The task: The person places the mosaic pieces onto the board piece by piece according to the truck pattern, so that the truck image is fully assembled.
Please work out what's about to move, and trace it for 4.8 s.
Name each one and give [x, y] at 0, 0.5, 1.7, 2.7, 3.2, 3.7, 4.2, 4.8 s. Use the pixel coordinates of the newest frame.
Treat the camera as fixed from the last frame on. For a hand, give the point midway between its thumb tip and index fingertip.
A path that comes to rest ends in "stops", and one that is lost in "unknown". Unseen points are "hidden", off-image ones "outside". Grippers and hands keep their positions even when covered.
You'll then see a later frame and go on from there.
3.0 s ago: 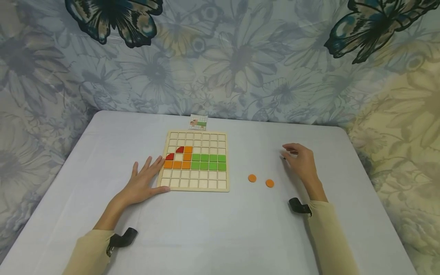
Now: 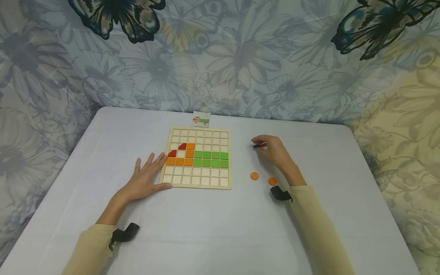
blue semicircle mosaic piece: [256, 147] [244, 147] [219, 149] [196, 155] [186, 156] [180, 155] stops
right hand: [261, 145] [249, 146] [223, 148] [199, 154] [188, 155] [183, 153] stops

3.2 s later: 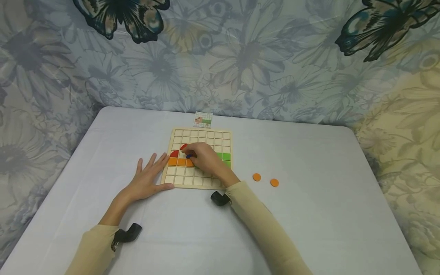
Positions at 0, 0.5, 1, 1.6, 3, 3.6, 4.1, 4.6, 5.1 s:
right hand: [191, 155] [185, 153] [184, 154] [185, 152] [230, 156] [247, 166] [259, 173] [263, 178] [259, 176]

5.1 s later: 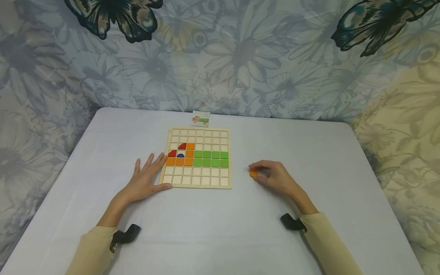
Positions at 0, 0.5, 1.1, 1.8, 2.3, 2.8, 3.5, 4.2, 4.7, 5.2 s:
orange round mosaic piece: [254, 174] [242, 168] [228, 166] [209, 165] [196, 167] [189, 168] [181, 170] stops
right hand: [257, 174] [246, 169] [231, 166] [212, 166] [198, 169] [190, 170] [182, 170] [180, 171] [184, 170] [196, 166]

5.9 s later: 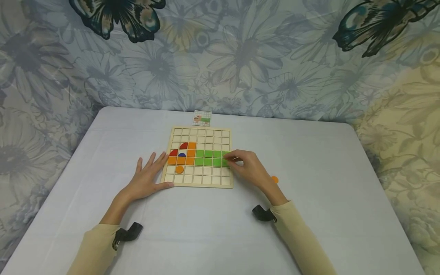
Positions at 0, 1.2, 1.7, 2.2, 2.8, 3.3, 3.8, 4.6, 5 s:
orange round mosaic piece: [275, 180] [275, 180] [274, 180] [274, 180] [263, 176] [251, 175] [240, 173] [217, 171] [217, 171]
right hand: [232, 161] [275, 175] [278, 180] [278, 180] [266, 176] [254, 175] [243, 173] [218, 171] [219, 173]

